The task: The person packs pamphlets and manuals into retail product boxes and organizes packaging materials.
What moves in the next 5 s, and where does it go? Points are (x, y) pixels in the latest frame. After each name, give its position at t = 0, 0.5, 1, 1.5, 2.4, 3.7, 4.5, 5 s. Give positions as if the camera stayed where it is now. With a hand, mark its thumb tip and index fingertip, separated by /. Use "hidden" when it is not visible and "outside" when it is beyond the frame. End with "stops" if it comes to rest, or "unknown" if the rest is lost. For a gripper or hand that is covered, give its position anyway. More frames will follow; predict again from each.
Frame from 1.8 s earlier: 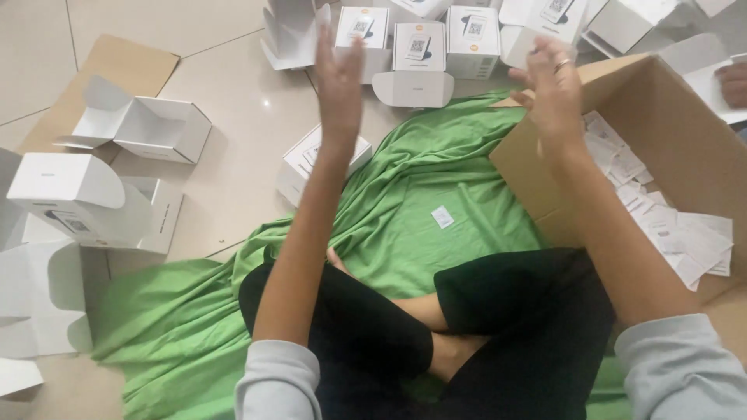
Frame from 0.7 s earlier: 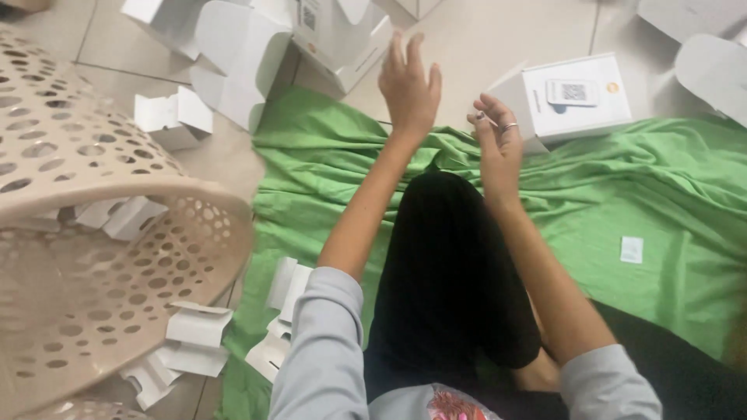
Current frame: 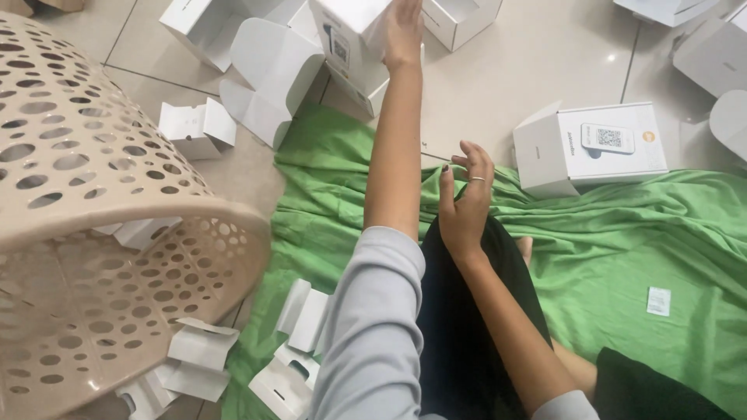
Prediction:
open white product box: (368, 86) (394, 78) (601, 173) (667, 281) (651, 277) stops
white product box with loose lid: (350, 29) (324, 18) (324, 18) (324, 18) (324, 18) hidden hidden hidden
left hand: (387, 65)/(418, 5) (382, 82)/(379, 82) (582, 143)/(582, 151) (626, 208)/(677, 196) outside outside outside outside
right hand: (448, 170)/(465, 142) (452, 176)/(472, 147) (621, 230)/(680, 210) (672, 315)/(681, 302) outside outside outside outside

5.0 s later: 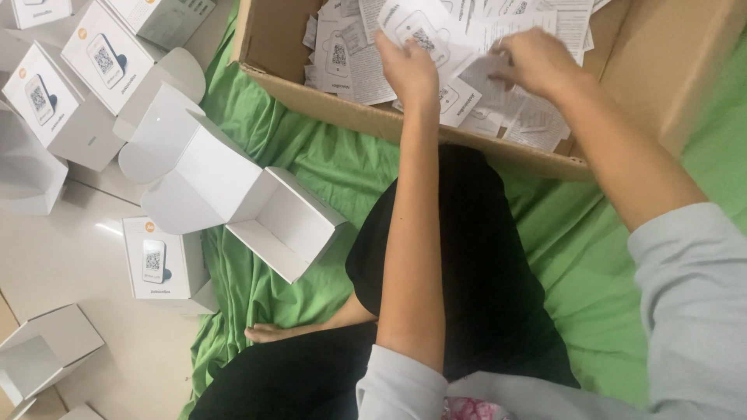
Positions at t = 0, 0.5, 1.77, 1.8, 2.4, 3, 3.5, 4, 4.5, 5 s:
QR code pamphlet: (423, 33) (412, 37) (421, 45) (422, 45) (429, 48) (422, 42) (431, 47) (429, 44) (400, 36) (419, 46)
Jio logo user manual: hidden (489, 11) (463, 1) (463, 1) (463, 1) (463, 1) (463, 1) (463, 1) (463, 1) hidden
left hand: (417, 44)/(385, 30) (399, 47)/(372, 37) (413, 58)/(400, 34) (413, 57)/(401, 34) (418, 60)/(408, 34) (409, 50)/(392, 35) (404, 33)/(401, 32) (404, 28)/(402, 29) (383, 39)/(359, 31) (402, 40)/(382, 30)
right hand: (490, 80)/(492, 59) outside/(514, 7) (502, 61)/(519, 13) (503, 63)/(524, 6) (517, 61)/(566, 5) outside outside outside (467, 39)/outside (446, 36)/(440, 1)

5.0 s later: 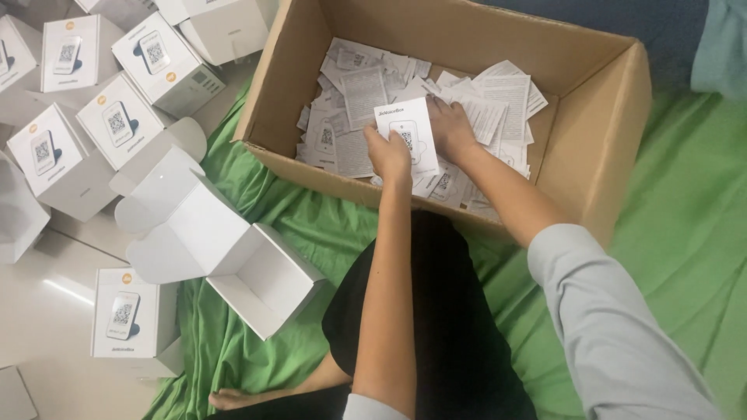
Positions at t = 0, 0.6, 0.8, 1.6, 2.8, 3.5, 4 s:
QR code pamphlet: (406, 138) (409, 139) (405, 137) (397, 128) (392, 116) (397, 111) (402, 115)
Jio logo user manual: hidden hidden hidden hidden (398, 70) (404, 113) (411, 118)
left hand: (393, 133)/(377, 124) (394, 131)/(380, 122) (391, 131)/(377, 121) (377, 128)/(366, 121) (370, 118)/(356, 112) (395, 115)/(373, 110) (395, 116)/(380, 114)
right hand: (427, 131)/(423, 105) (403, 122)/(398, 123) (403, 127)/(398, 122) (450, 76)/(442, 62) (427, 62)/(428, 52) (440, 83)/(438, 88) (455, 121)/(485, 95)

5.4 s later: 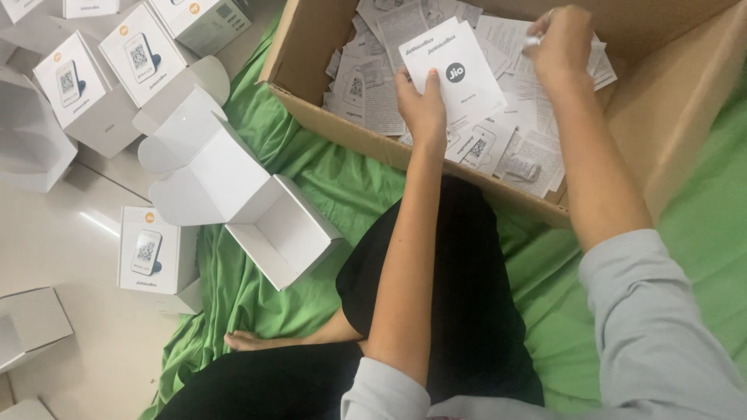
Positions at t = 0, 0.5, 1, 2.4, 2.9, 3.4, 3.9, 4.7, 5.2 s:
QR code pamphlet: (437, 61) (385, 61) (219, 262) (225, 281) hidden hidden hidden hidden hidden
Jio logo user manual: (460, 77) (426, 67) (257, 250) (276, 253) stops
small label packet: (532, 42) (411, 64) (236, 265) (243, 299) hidden hidden hidden hidden hidden
left hand: (429, 73)/(413, 69) (380, 79)/(367, 66) (220, 273)/(187, 264) (222, 284)/(202, 275) outside outside outside outside outside
right hand: (530, 47)/(530, 39) (438, 80)/(432, 65) (255, 260)/(245, 255) (241, 280)/(227, 275) outside outside outside outside outside/(61, 391)

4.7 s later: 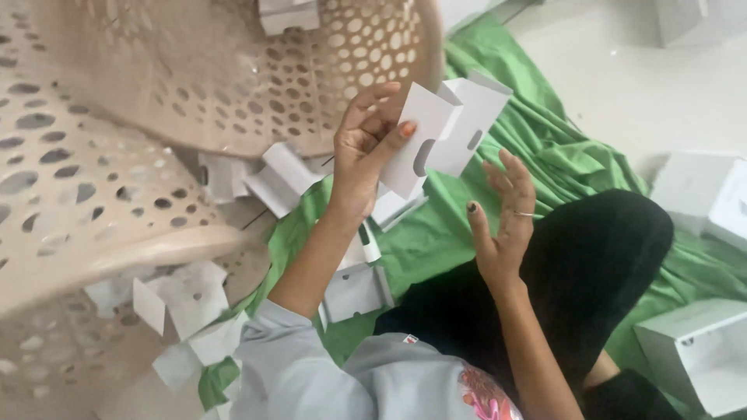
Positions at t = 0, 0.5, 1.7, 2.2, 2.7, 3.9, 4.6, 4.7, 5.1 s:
white slotted cardboard insert: (446, 128) outside outside outside outside stops
white cardboard insert with round notches: hidden hidden hidden hidden hidden (184, 290) outside outside outside
left hand: (414, 130)/(405, 95) outside (745, 359)/outside (713, 338)/(717, 335) outside (214, 299)/(218, 295) outside/(711, 95) outside outside
right hand: (472, 202)/(508, 165) outside outside (742, 379)/outside outside (347, 328)/(335, 323) outside outside outside

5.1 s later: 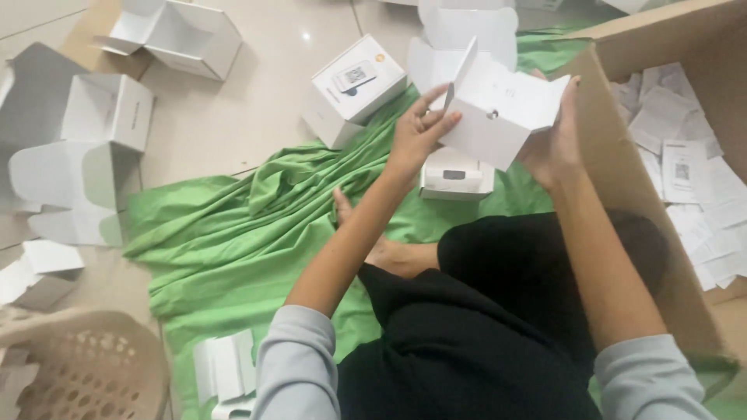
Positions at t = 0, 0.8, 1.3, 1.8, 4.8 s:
white cardboard insert with round notches: (502, 107) (455, 126) (458, 126) (448, 125) hidden
left hand: (459, 118)/(444, 84) (421, 140)/(417, 137) (422, 134)/(418, 132) (413, 139)/(410, 130) outside
right hand: (579, 77)/(527, 74) (485, 120)/(490, 101) (485, 125)/(487, 109) (479, 116)/(477, 102) unknown

